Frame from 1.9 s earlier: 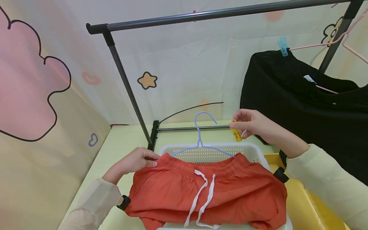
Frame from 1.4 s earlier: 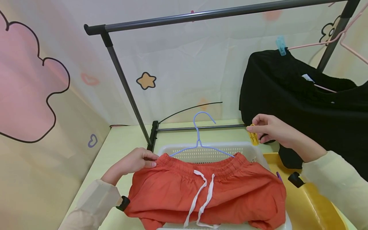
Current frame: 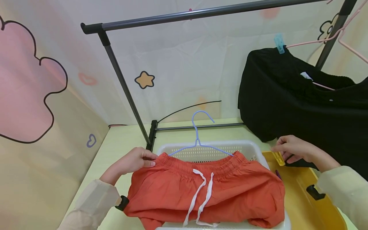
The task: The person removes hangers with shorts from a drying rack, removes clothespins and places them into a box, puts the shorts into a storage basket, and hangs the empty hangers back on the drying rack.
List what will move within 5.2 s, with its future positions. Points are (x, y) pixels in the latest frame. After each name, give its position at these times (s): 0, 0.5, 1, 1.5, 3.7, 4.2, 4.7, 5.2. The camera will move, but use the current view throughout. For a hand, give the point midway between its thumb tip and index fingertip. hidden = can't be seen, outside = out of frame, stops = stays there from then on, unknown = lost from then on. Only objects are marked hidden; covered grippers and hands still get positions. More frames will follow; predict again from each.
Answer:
yellow clothespin: (278, 157) (283, 165) (286, 172) (288, 178) stops
right hand: (269, 148) (272, 156) (274, 160) (276, 166) (254, 145) (240, 148) (237, 156) (236, 158)

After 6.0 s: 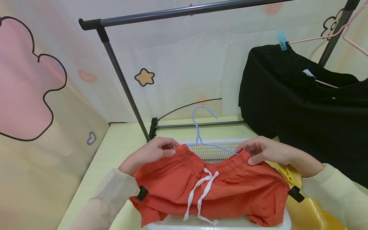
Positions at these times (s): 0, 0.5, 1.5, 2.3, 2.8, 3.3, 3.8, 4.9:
orange drawstring shorts: (209, 187) (210, 185) (208, 182) (203, 179) (202, 181) (203, 184) (201, 186) hidden
blue wire hanger: (199, 141) (197, 140) (185, 138) (173, 131) (182, 134) (191, 138) (197, 142) (198, 143)
left hand: (180, 148) (188, 144) (178, 141) (169, 138) (176, 140) (184, 143) (188, 146) unknown
right hand: (239, 155) (238, 153) (250, 154) (257, 153) (255, 157) (255, 157) (251, 142) (214, 142)

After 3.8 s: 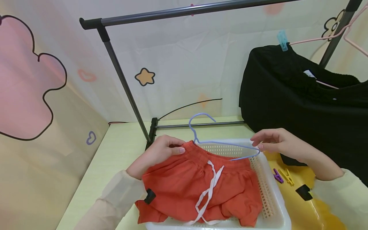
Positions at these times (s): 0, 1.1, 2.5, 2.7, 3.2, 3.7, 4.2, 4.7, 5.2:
orange drawstring shorts: (201, 186) hidden (200, 188) (200, 188) (196, 189) (194, 190) (192, 190) stops
blue wire hanger: (198, 142) (198, 143) (225, 133) (230, 130) (240, 126) (246, 120) (239, 111) (216, 98) (203, 79)
right hand: (251, 142) (215, 143) (240, 131) (244, 128) (255, 124) (260, 118) (253, 109) (231, 97) (218, 79)

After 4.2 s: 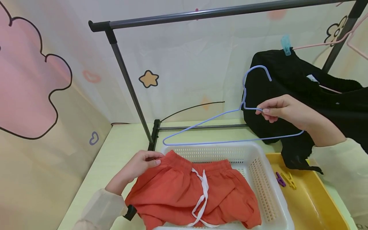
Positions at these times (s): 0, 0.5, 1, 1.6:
blue wire hanger: (243, 113) (220, 101) (208, 81) (204, 59)
left hand: (166, 157) (162, 161) (146, 160) (130, 165)
right hand: (256, 112) (234, 99) (222, 82) (218, 62)

